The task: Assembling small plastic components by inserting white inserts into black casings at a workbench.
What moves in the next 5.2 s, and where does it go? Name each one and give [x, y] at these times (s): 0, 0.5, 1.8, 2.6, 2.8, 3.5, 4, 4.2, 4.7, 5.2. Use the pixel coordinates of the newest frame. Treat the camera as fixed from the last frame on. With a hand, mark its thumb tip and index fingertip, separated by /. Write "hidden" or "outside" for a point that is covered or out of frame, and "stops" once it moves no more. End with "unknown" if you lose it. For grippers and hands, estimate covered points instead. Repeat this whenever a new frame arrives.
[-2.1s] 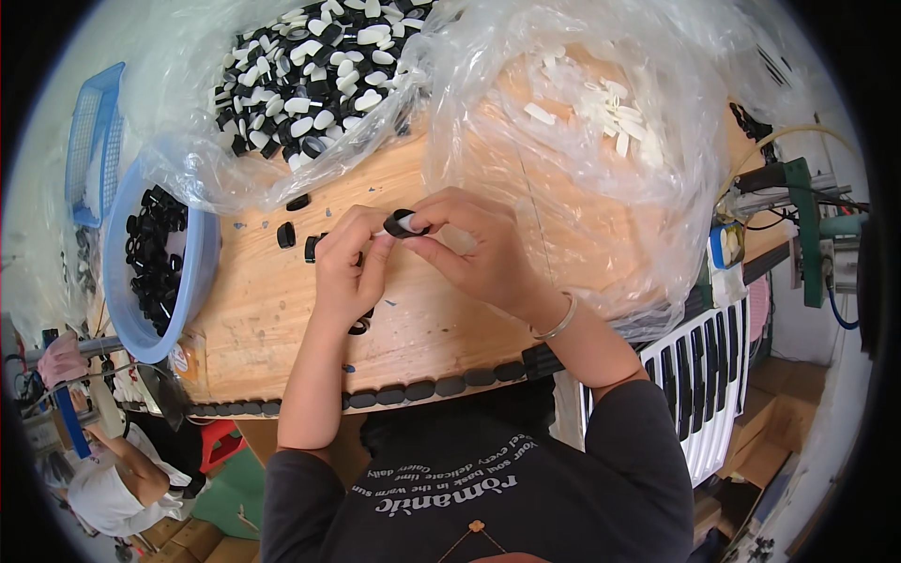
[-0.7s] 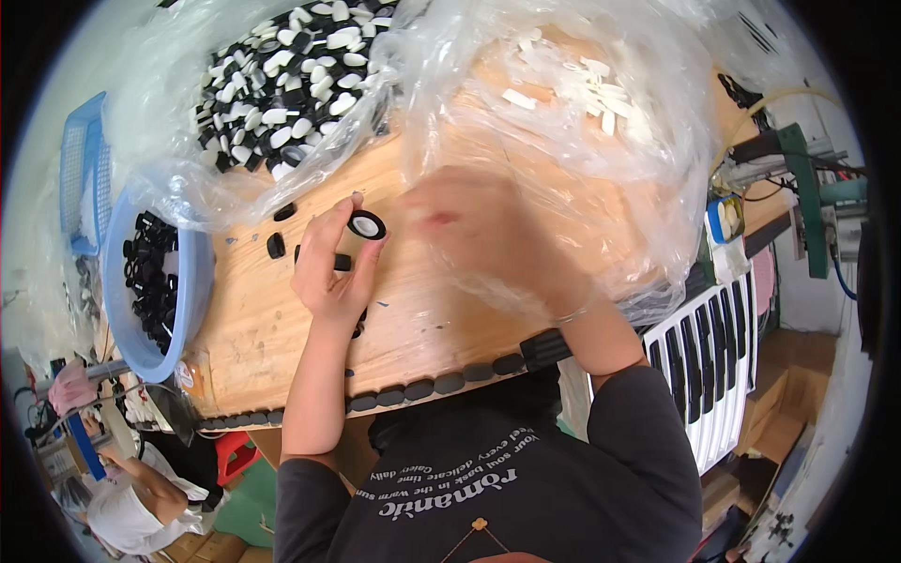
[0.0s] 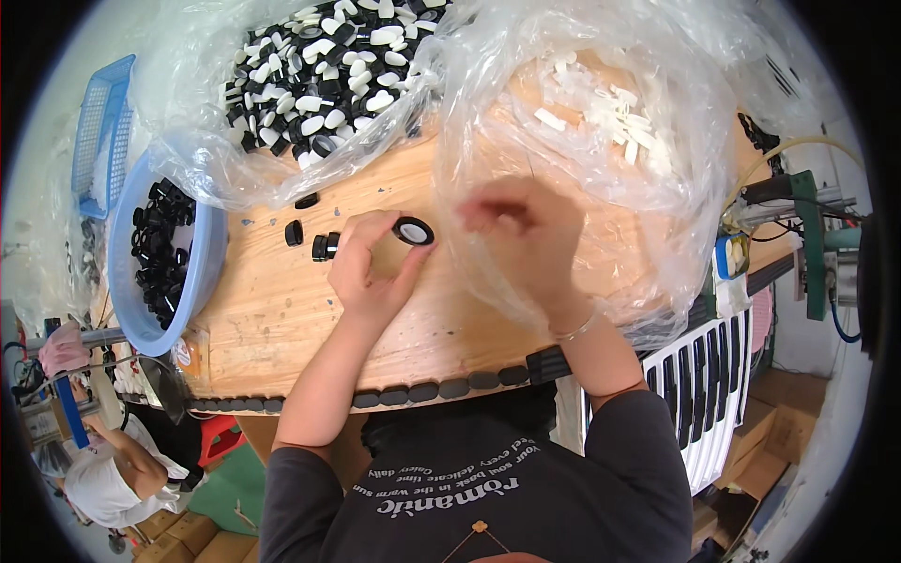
black plastic casing: [412, 231] [410, 233] [404, 222] [417, 238] [422, 250] [445, 210] hidden hidden hidden hidden
white plastic insert: [411, 232] [411, 236] [402, 222] [402, 246] [404, 256] [420, 221] hidden hidden hidden hidden
black plastic casing: [307, 200] [307, 200] [307, 200] [307, 200] [307, 200] [307, 200] [307, 200] [313, 198] [354, 196] [400, 226]
white plastic insert: hidden hidden hidden hidden hidden hidden hidden hidden [560, 83] [411, 234]
left hand: [429, 244]/[395, 215] [425, 246]/[397, 219] [410, 236]/[384, 203] [430, 253]/[410, 222] [433, 263]/[418, 232] [408, 227]/[410, 234] [323, 203]/[309, 199] [323, 208]/[311, 195] [367, 203]/[355, 190] [410, 242]/[404, 219]
right hand: [465, 208]/[475, 196] [427, 253]/[430, 241] [594, 117]/[593, 117] [437, 228]/[436, 225] [429, 245]/[431, 228] [444, 223]/[440, 200] [408, 92]/[423, 63] [496, 88]/[503, 72] [548, 104]/[551, 94] [430, 237]/[415, 228]

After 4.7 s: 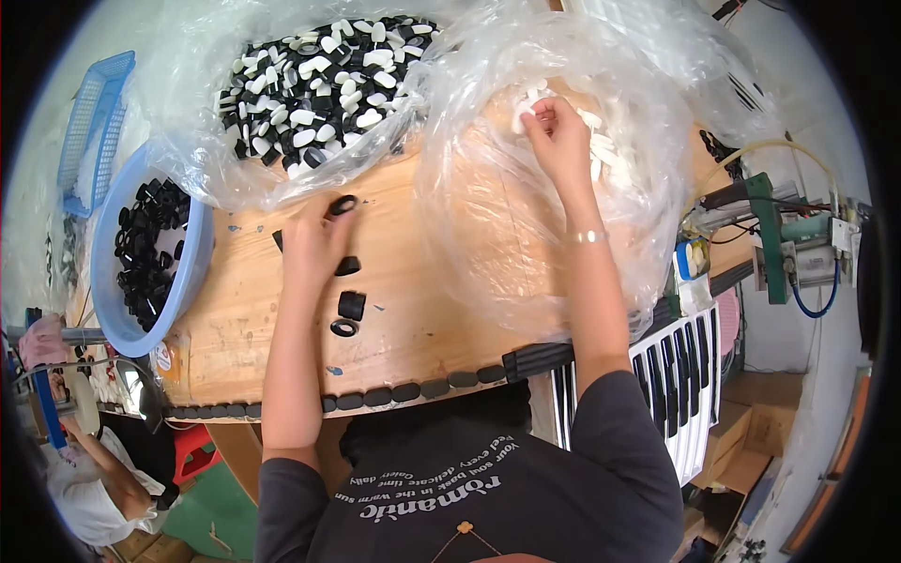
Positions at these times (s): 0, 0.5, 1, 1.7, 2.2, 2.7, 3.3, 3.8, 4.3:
black plastic casing: [342, 205] [388, 231] [401, 219] [401, 227] [401, 225] [406, 231] [403, 236] [407, 232] [372, 223]
white plastic insert: [531, 107] [397, 240] [420, 224] [424, 232] [416, 228] [412, 236] [405, 241] [402, 237] [364, 225]
left hand: [351, 214]/[341, 202] [393, 250]/[389, 227] [382, 238]/[376, 222] [391, 240]/[386, 236] [388, 237]/[388, 228] [389, 241]/[392, 230] [392, 247]/[394, 238] [400, 247]/[388, 222] [371, 236]/[356, 203]
right hand: [519, 126]/[522, 117] [413, 243]/[401, 233] [410, 242]/[401, 226] [403, 251]/[407, 223] [410, 245]/[430, 214] [408, 250]/[421, 237] [409, 252]/[412, 241] [407, 252]/[410, 239] [513, 121]/[509, 113]

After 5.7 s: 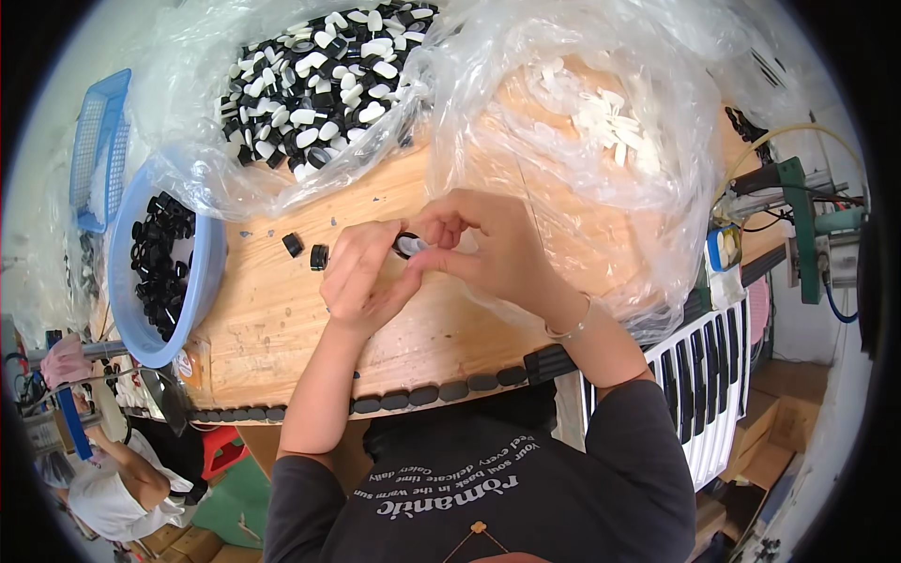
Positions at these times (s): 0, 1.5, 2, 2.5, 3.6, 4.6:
black plastic casing: [407, 245] [389, 233] [412, 243] [418, 246] hidden hidden
white plastic insert: [410, 245] [386, 233] [395, 255] [398, 260] hidden hidden
black plastic casing: [333, 257] [333, 257] [333, 257] [333, 257] [344, 255] [380, 220]
left hand: [413, 253]/[402, 224] [400, 245]/[378, 204] [416, 254]/[406, 219] [421, 259]/[414, 220] [350, 261]/[339, 246] [379, 231]/[371, 216]
right hand: [419, 259]/[418, 227] [545, 126]/[548, 124] [429, 229]/[426, 232] [423, 234]/[427, 228] [454, 87]/[462, 68] [615, 105]/[618, 98]

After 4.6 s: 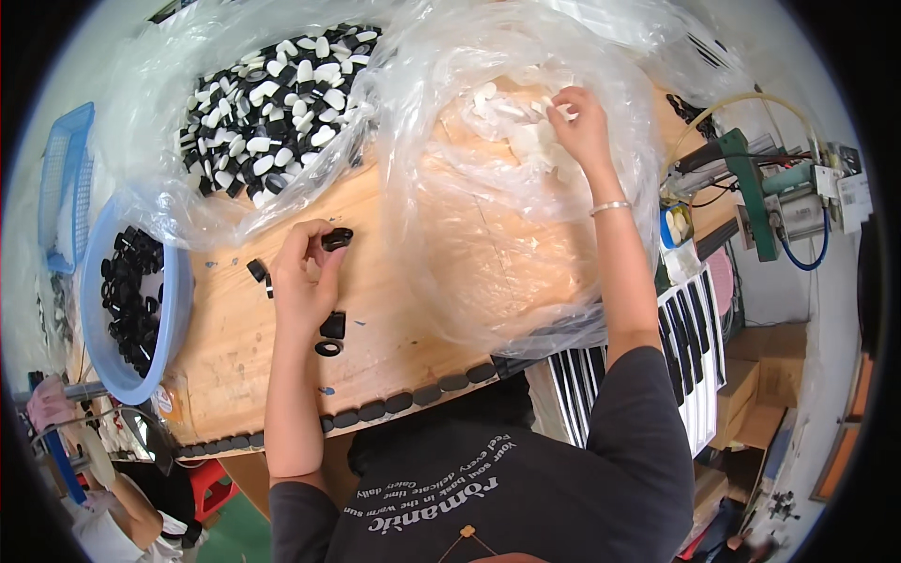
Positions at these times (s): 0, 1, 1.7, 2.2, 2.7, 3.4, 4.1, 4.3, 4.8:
black plastic casing: [336, 238] [354, 245] [364, 235] [352, 238] [362, 243] [362, 241] [368, 245] stops
white plastic insert: [566, 111] [377, 240] [392, 228] [389, 227] [392, 238] [389, 232] [380, 244] stops
left hand: [337, 248]/[328, 235] [363, 260]/[357, 232] [361, 254]/[358, 242] [363, 256]/[344, 237] [368, 261]/[357, 249] [355, 249]/[354, 243] [363, 254]/[366, 246] [360, 253]/[365, 248] [365, 259]/[367, 250]
right hand: [551, 105]/[554, 98] [378, 246]/[373, 235] [383, 243]/[368, 227] [383, 239]/[372, 227] [380, 258]/[366, 241] [381, 255]/[383, 227] [378, 259]/[383, 241] stops

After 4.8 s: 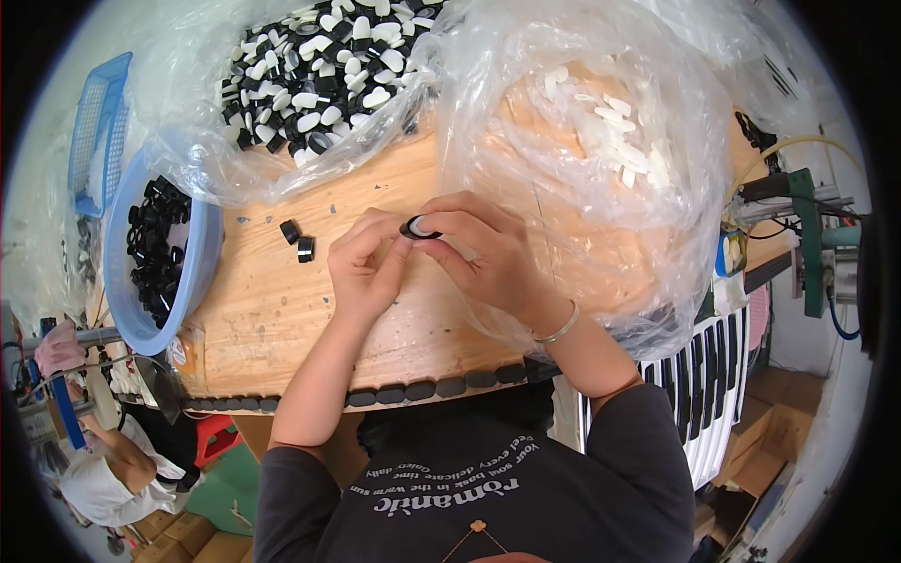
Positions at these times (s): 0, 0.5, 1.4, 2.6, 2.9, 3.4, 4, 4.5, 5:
black plastic casing: [415, 228] [417, 232] [369, 215] [392, 218] [388, 223] [401, 229] [404, 230] [409, 244] [413, 247]
white plastic insert: [421, 227] [421, 231] [367, 215] [391, 218] [388, 223] [400, 230] [403, 229] [409, 244] [413, 247]
left hand: [409, 236]/[412, 226] [407, 245]/[408, 233] [380, 225]/[360, 193] [393, 233]/[386, 194] [387, 238]/[381, 195] [397, 242]/[396, 202] [403, 244]/[402, 203] [424, 256]/[398, 221] [424, 255]/[402, 219]
right hand: [426, 238]/[427, 225] [426, 247]/[429, 236] [479, 182]/[481, 165] [534, 147]/[535, 122] [649, 183]/[655, 157] [635, 238]/[633, 219] [609, 181]/[600, 166] [427, 247]/[442, 242] [427, 248]/[416, 226]

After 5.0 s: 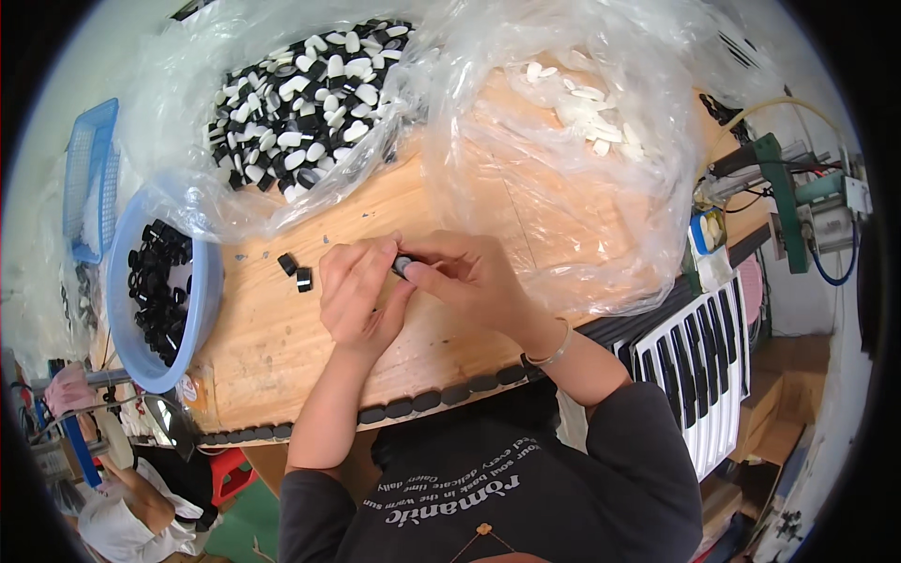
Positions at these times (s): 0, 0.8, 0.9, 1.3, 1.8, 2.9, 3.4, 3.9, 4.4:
black plastic casing: [403, 265] [393, 248] [398, 254] [396, 249] [404, 255] [405, 250] [399, 213] hidden hidden
white plastic insert: [403, 265] [388, 247] [394, 253] hidden hidden [386, 268] [387, 236] hidden hidden
left hand: [414, 271]/[389, 240] [393, 259]/[373, 227] [397, 262]/[383, 230] [400, 261]/[386, 228] [411, 266]/[397, 234] [417, 271]/[404, 233] [376, 247]/[388, 259] [375, 289]/[356, 267] [339, 268]/[348, 256]
right hand: [415, 264]/[403, 246] [569, 78]/[564, 75] [554, 76]/[547, 70] [538, 80]/[538, 80] [423, 249]/[428, 248] [409, 253]/[400, 233] [395, 223]/[387, 213] [328, 211]/[281, 125] [672, 379]/[665, 296]

